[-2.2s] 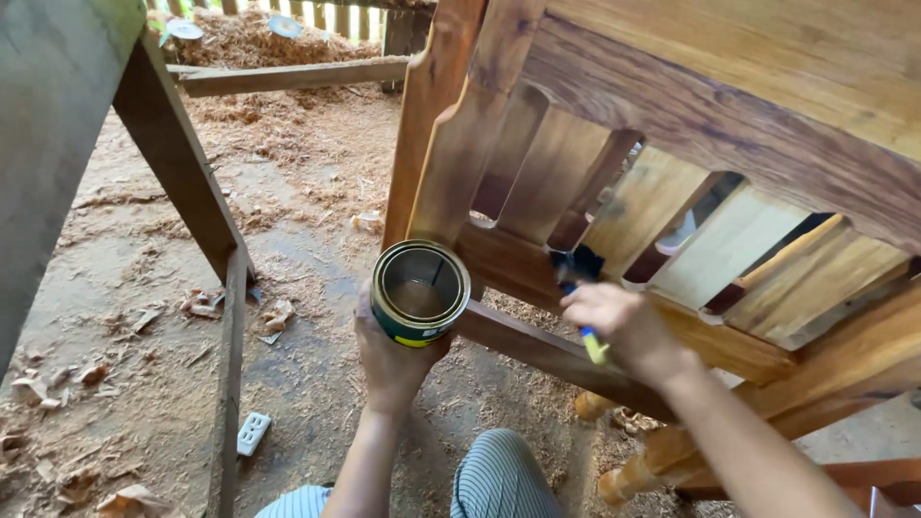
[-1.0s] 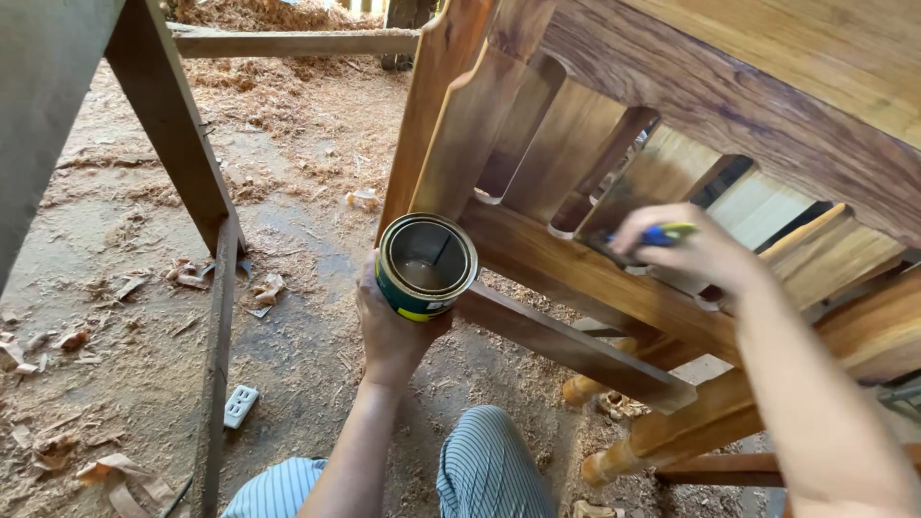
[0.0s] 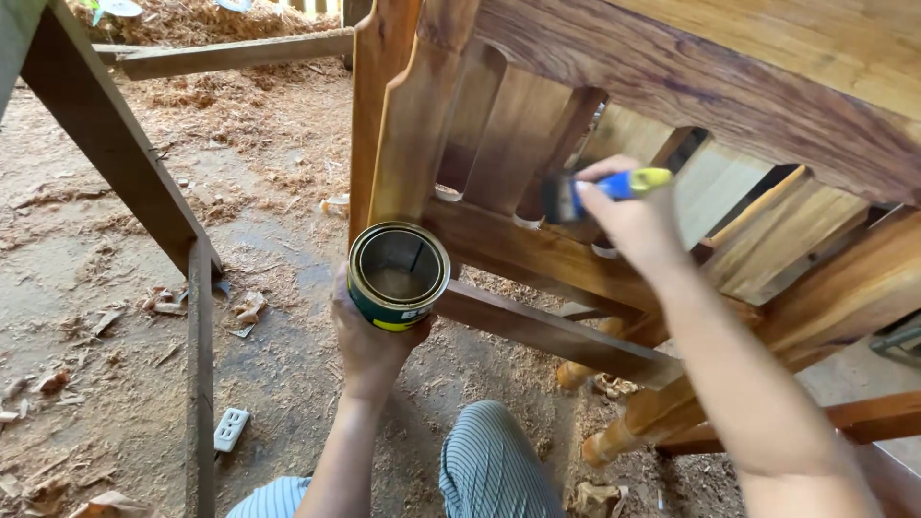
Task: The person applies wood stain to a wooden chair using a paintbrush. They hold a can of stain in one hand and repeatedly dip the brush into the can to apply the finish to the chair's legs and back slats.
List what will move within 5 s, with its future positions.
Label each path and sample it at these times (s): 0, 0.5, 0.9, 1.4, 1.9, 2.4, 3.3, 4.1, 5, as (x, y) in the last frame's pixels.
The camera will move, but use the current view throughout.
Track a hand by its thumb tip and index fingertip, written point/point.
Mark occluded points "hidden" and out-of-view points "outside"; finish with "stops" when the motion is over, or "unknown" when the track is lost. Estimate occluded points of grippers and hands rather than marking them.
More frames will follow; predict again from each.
open metal can of wood stain: (397, 276) (394, 272) (392, 274) (396, 273) (391, 275) (390, 272) (375, 270) (377, 270) (385, 269)
paintbrush with blue and yellow handle: (602, 191) (567, 183) (583, 187) (579, 185) (564, 190) (575, 182) (533, 148) (471, 143) (488, 145)
right hand: (580, 195)/(581, 185) (552, 168)/(569, 172) (569, 175)/(586, 182) (571, 174)/(586, 177) (548, 181)/(566, 184) (561, 174)/(577, 173) (514, 134)/(532, 143) (470, 136)/(477, 136) (481, 138)/(489, 146)

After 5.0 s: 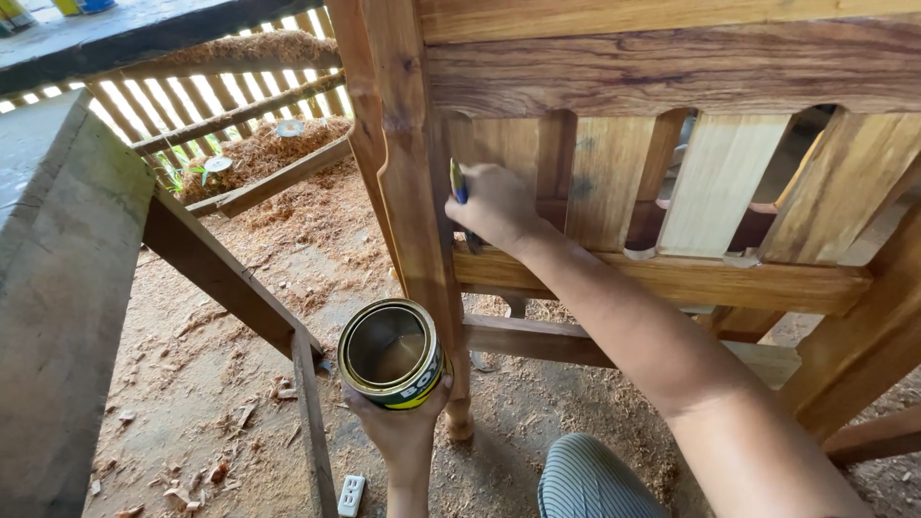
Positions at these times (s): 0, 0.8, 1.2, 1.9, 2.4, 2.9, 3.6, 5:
open metal can of wood stain: (391, 354) (389, 358) (392, 356) (399, 358) (409, 356) (413, 361) (427, 363) (416, 366)
paintbrush with blue and yellow handle: (463, 206) (451, 204) (463, 212) (543, 195) (567, 224) (686, 227) (690, 241) (666, 242)
left hand: (451, 378)/(362, 355) (451, 384)/(367, 352) (453, 382)/(369, 353) (458, 385)/(372, 356) (462, 386)/(380, 358) (467, 391)/(388, 360) (477, 399)/(397, 363) (469, 399)/(387, 367)
right hand: (455, 201)/(464, 206) (449, 205)/(453, 209) (450, 204)/(456, 195) (515, 192)/(536, 198) (546, 213)/(566, 217) (648, 218)/(662, 228) (671, 232)/(686, 241) (648, 235)/(668, 239)

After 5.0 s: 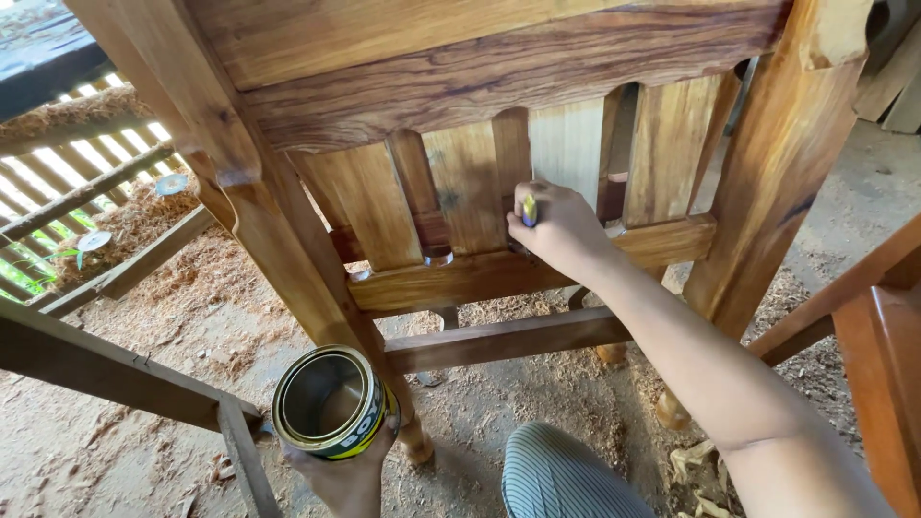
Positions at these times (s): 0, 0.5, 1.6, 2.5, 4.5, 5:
open metal can of wood stain: (331, 401) (328, 400) (342, 395) (366, 397) hidden hidden
paintbrush with blue and yellow handle: (527, 217) (535, 218) (557, 219) (675, 207) (633, 189) (634, 204)
left hand: (392, 417)/(302, 411) (390, 416)/(298, 412) (397, 413)/(309, 403) (416, 424)/(331, 397) unknown
right hand: (510, 215)/(527, 215) (513, 214)/(533, 218) (537, 226)/(551, 218) (669, 198)/(672, 199) (614, 189)/(628, 182) (633, 186)/(635, 194)

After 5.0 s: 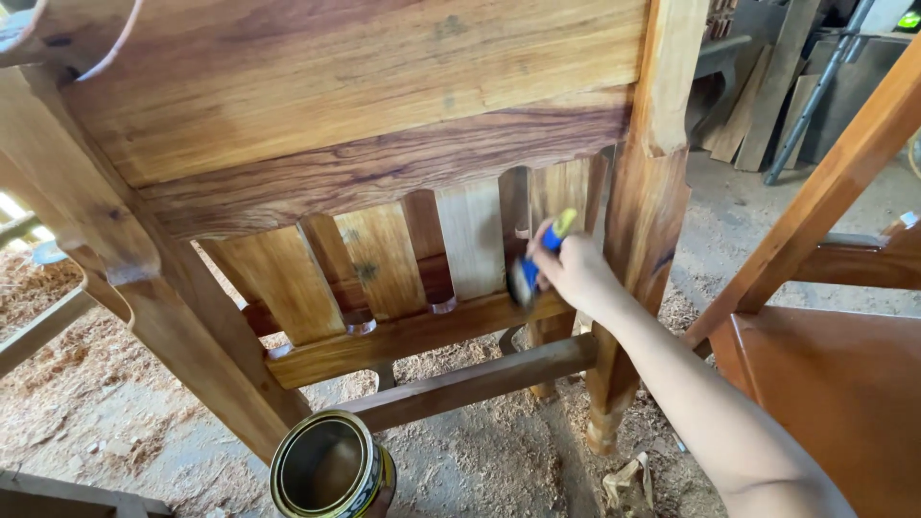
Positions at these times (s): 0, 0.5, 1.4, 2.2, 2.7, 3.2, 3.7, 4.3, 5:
open metal can of wood stain: hidden hidden (406, 436) (399, 439) (365, 445) (360, 440) (361, 445) (355, 447) (348, 450)
paintbrush with blue and yellow handle: (538, 259) (523, 309) (423, 402) (449, 388) (514, 263) (512, 331) (498, 227) (535, 252) (542, 278)
right hand: (534, 244)/(537, 250) (534, 297)/(532, 294) (415, 412)/(418, 402) (443, 405)/(444, 387) (505, 277)/(537, 286) (505, 339)/(520, 342) (482, 215)/(504, 226) (529, 267)/(544, 277) (537, 271)/(555, 283)

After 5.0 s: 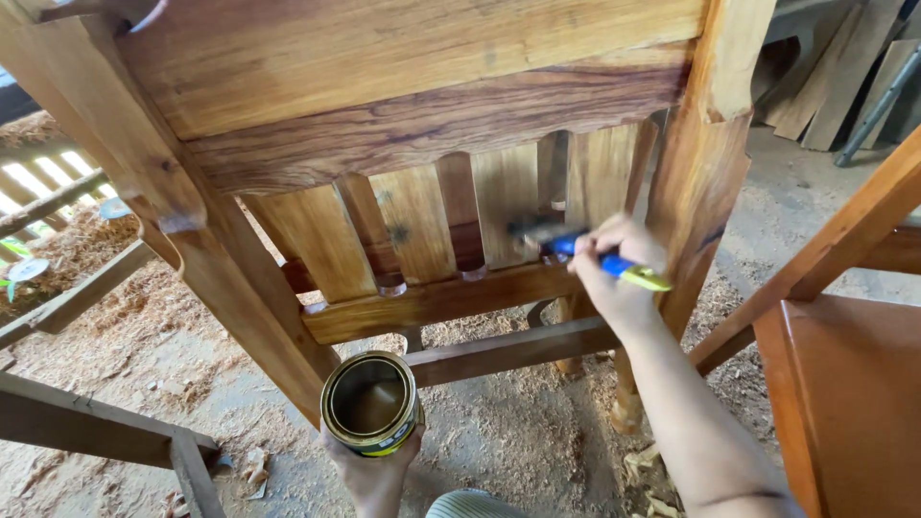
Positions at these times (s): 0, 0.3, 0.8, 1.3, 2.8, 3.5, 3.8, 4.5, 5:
open metal can of wood stain: (371, 403) (369, 403) (368, 405) (362, 411) (355, 417) (355, 429) (359, 429) (349, 414) (354, 416)
paintbrush with blue and yellow handle: (578, 250) (541, 281) (580, 217) (508, 249) (508, 249) (510, 217) (510, 223) (502, 283) (497, 212)
left hand: (417, 425)/(328, 412) (416, 428)/(327, 410) (418, 430)/(323, 415) (412, 435)/(320, 423) (404, 442)/(317, 416) (406, 453)/(354, 403) (413, 454)/(370, 403) (401, 445)/(344, 393) (400, 444)/(324, 405)
right hand: (574, 243)/(591, 256) (541, 275)/(560, 286) (572, 209)/(586, 224) (503, 229)/(520, 237) (504, 273)/(520, 262) (519, 239)/(526, 231) (514, 246)/(520, 240) (510, 291)/(510, 284) (507, 232)/(511, 225)

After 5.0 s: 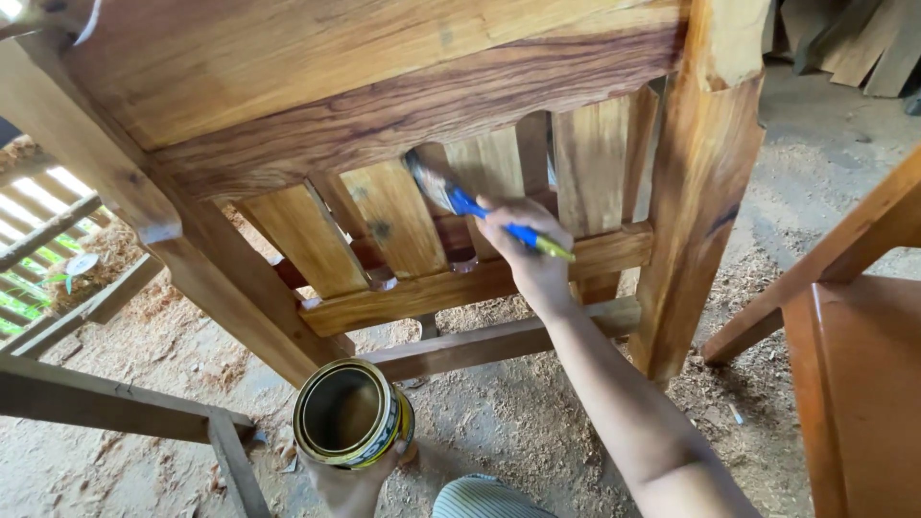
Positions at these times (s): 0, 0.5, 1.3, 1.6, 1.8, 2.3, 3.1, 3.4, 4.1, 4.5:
paintbrush with blue and yellow handle: (475, 209) (473, 222) (449, 240) (459, 234) (456, 215) (453, 234) (575, 195) (579, 221) (575, 205) (579, 211)
left hand: (398, 442)/(322, 406) (394, 451)/(332, 408) (394, 448)/(315, 417) (394, 446)/(330, 412) (395, 448)/(330, 417) (399, 450)/(324, 420) (402, 447)/(329, 410) (400, 448)/(327, 409) (402, 449)/(335, 403) (409, 450)/(342, 406)
right hand: (488, 229)/(491, 221) (478, 246)/(483, 244) (453, 260)/(460, 273) (451, 255)/(458, 266) (443, 245)/(451, 258) (446, 261)/(458, 276) (604, 214)/(599, 211) (620, 257)/(604, 243) (619, 252)/(592, 218) (610, 266)/(604, 227)

